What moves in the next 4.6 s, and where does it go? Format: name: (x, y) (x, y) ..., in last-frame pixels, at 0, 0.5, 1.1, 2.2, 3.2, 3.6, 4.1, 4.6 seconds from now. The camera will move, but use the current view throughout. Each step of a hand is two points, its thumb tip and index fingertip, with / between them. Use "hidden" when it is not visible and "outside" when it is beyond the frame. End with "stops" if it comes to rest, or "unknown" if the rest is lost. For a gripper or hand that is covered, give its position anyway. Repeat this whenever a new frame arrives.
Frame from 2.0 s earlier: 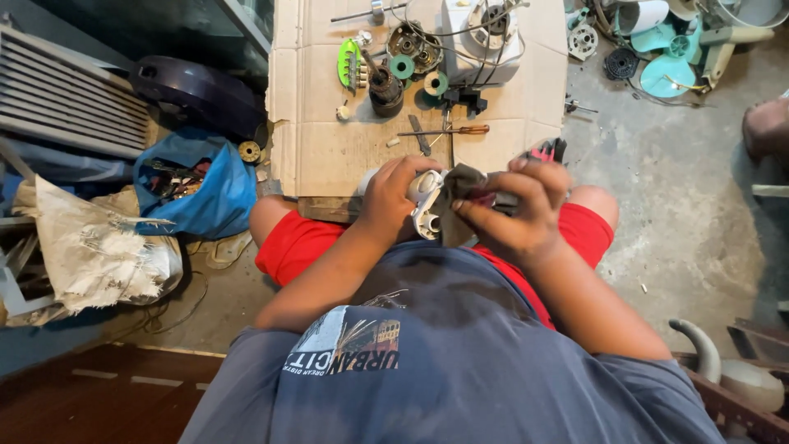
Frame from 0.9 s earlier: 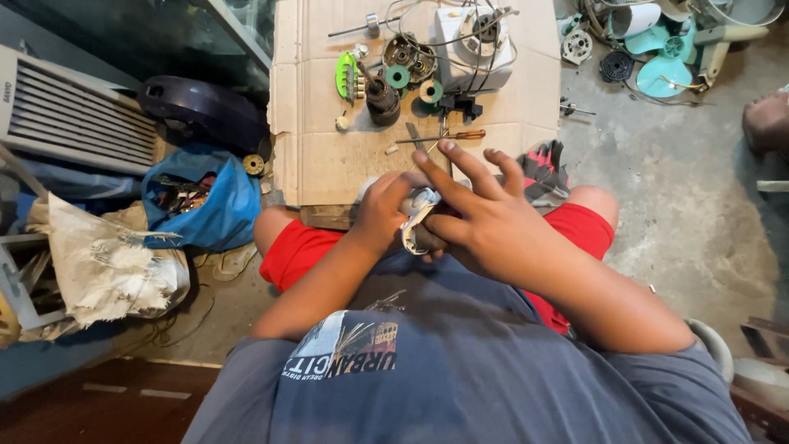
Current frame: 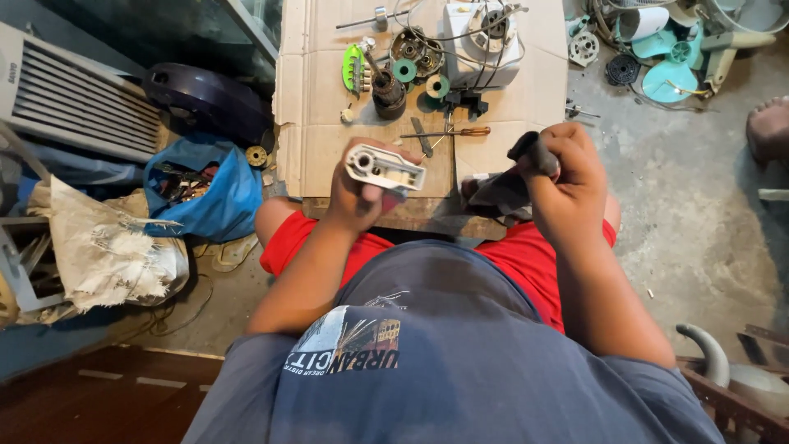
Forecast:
white plastic fan stand housing with green knob: (383, 173) (419, 211) (423, 224) (424, 243) (435, 237) (433, 240) (429, 237) (418, 198)
grey, red and white striped rag: (512, 185) (483, 198) (505, 193) (507, 198) (509, 188) (509, 190) (508, 193) (499, 185)
left hand: (372, 201)/(403, 153) (425, 197)/(439, 171) (435, 204)/(448, 199) (443, 227)/(456, 217) (434, 222)/(459, 211) (432, 229)/(456, 215) (424, 221)/(454, 210) (407, 222)/(436, 177)
right hand: (523, 158)/(525, 159) (460, 200)/(451, 196) (455, 204)/(445, 211) (457, 257)/(452, 244) (484, 250)/(469, 221) (472, 246)/(469, 223) (468, 244)/(462, 217) (518, 155)/(503, 164)

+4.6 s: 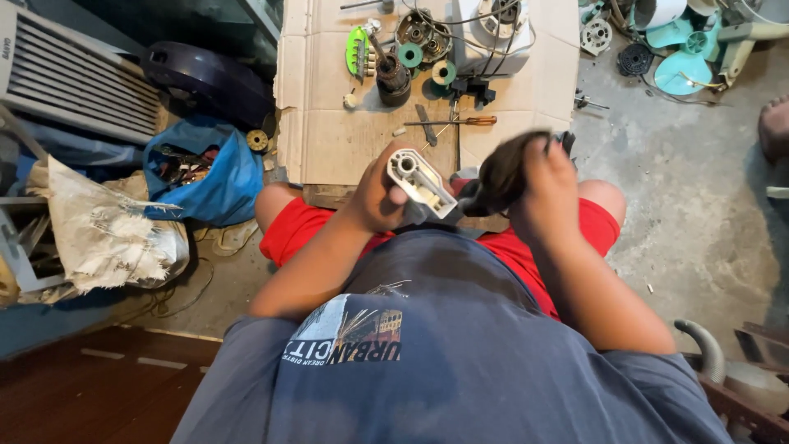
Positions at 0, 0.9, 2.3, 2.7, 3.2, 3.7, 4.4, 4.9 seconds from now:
white plastic fan stand housing with green knob: (419, 189) (444, 219) (432, 209) (382, 209) (367, 213) (358, 215) (352, 219) (365, 241)
left hand: (408, 213)/(439, 167) (430, 223)/(449, 176) (432, 237)/(449, 184) (439, 222)/(436, 183) (444, 227)/(436, 184) (445, 226)/(435, 188) (446, 225)/(433, 192) (440, 221)/(430, 205)
right hand: (524, 146)/(508, 155) (442, 198)/(438, 195) (526, 150)/(548, 136) (463, 196)/(462, 184) (453, 202)/(455, 203) (450, 205)/(451, 203) (459, 206)/(460, 203) (445, 217)/(446, 208)

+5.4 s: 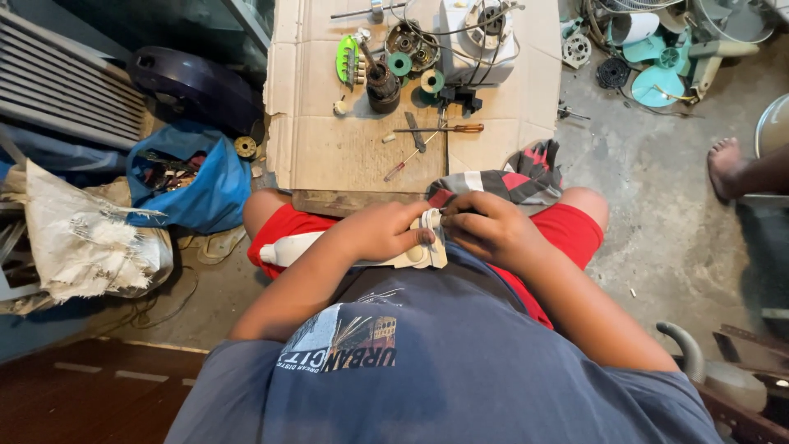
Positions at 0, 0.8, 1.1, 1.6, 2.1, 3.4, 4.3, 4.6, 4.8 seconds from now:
white plastic fan stand housing with green knob: (357, 247) (360, 248) (361, 251) (345, 247) (356, 243) (331, 227) (338, 227) (321, 206) (335, 201)
left hand: (436, 231)/(429, 222) (440, 234)/(431, 220) (436, 231)/(431, 218) (443, 239)/(431, 218) (439, 233)/(433, 210) (442, 230)/(428, 199) (447, 229)/(430, 201) (440, 226)/(423, 196) (444, 223)/(431, 188)
right hand: (447, 230)/(448, 223) (450, 227)/(451, 223) (449, 230)/(450, 226) (455, 227)/(454, 219) (449, 219)/(452, 216) (453, 210)/(454, 209) (453, 213)/(464, 214) (459, 209)/(457, 201) (464, 200)/(462, 191)

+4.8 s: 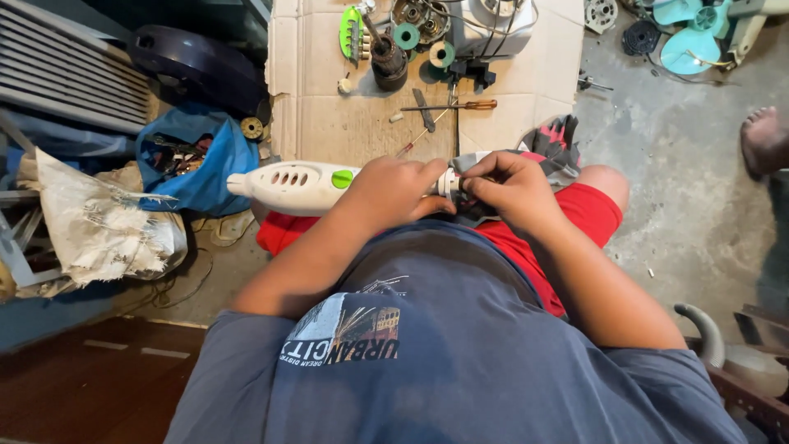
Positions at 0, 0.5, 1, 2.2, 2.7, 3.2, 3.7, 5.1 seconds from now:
white plastic fan stand housing with green knob: (335, 186) (342, 180) (389, 192) (360, 218) (367, 231) (370, 239) (374, 243) (367, 247)
grey, red and white striped rag: (518, 165) (511, 176) (492, 173) (515, 160) (511, 159) (512, 163) (512, 164) (508, 169)
left hand: (450, 209)/(437, 171) (436, 206)/(428, 160) (397, 235)/(415, 171) (439, 208)/(434, 189) (442, 214)/(434, 200) (443, 221)/(439, 207) (448, 214)/(447, 205) (447, 223)/(448, 207)
right hand: (473, 182)/(471, 173) (492, 172)/(492, 160) (507, 150)/(502, 139) (455, 196)/(443, 185) (445, 202)/(445, 194) (449, 207)/(450, 199) (461, 212)/(462, 208) (460, 229)/(458, 222)

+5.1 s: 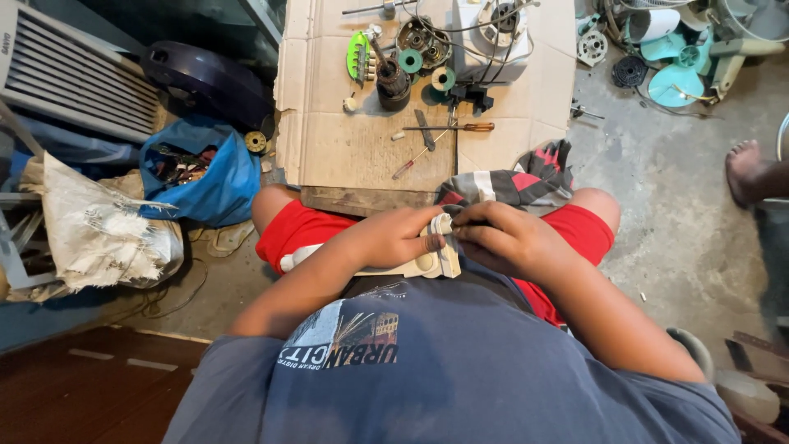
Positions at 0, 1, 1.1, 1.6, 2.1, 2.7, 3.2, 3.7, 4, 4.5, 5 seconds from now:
white plastic fan stand housing with green knob: (371, 255) (361, 246) (347, 233) (360, 240) (327, 224) (334, 238) (353, 261) (326, 258) (328, 259) (310, 220) (318, 189)
grey, red and white striped rag: (508, 185) (516, 183) (516, 183) (516, 186) (513, 187) (514, 187) (510, 197) (494, 193) (481, 190) (489, 165) (501, 156)
left hand: (449, 234)/(449, 220) (455, 231)/(443, 214) (457, 230)/(438, 204) (439, 229)/(439, 226) (434, 231)/(424, 206) (434, 232)/(419, 220) (432, 242)/(428, 239) (429, 249)/(413, 231) (419, 246)/(413, 230) (414, 222)/(401, 201) (427, 200)/(409, 174)
right hand: (462, 240)/(460, 233) (461, 228)/(468, 226) (460, 219)/(471, 217) (456, 242)/(457, 240) (446, 217)/(450, 210) (444, 227)/(440, 221) (442, 244)/(441, 240) (433, 238)/(435, 232) (424, 243)/(421, 240) (424, 209)/(425, 204) (436, 185)/(437, 182)

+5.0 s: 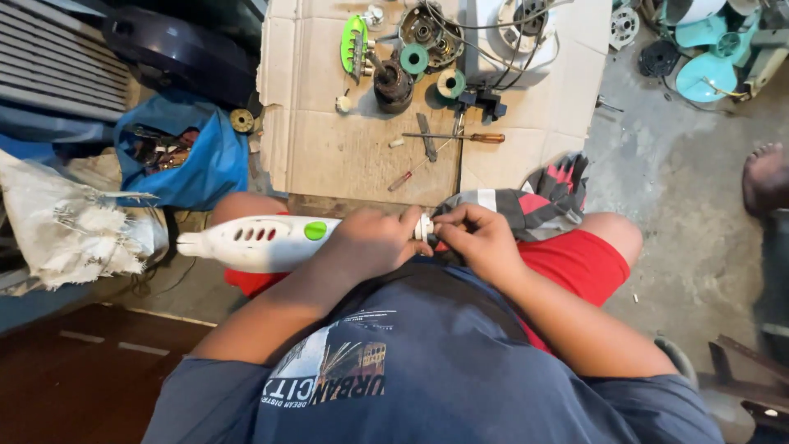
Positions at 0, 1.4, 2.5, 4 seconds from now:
white plastic fan stand housing with green knob: (303, 241) (281, 302) (377, 364) (319, 208)
grey, red and white striped rag: (517, 205) (506, 208) (492, 277) (513, 210)
dark greasy bottle with a stick: (392, 86) (392, 86) (392, 86) (381, 102)
left hand: (429, 252)/(409, 219) (424, 310)/(398, 277) (377, 420)/(395, 330) (406, 241)/(410, 226)
right hand: (440, 232)/(440, 228) (432, 279)/(436, 271) (475, 313)/(477, 288) (363, 132)/(404, 91)

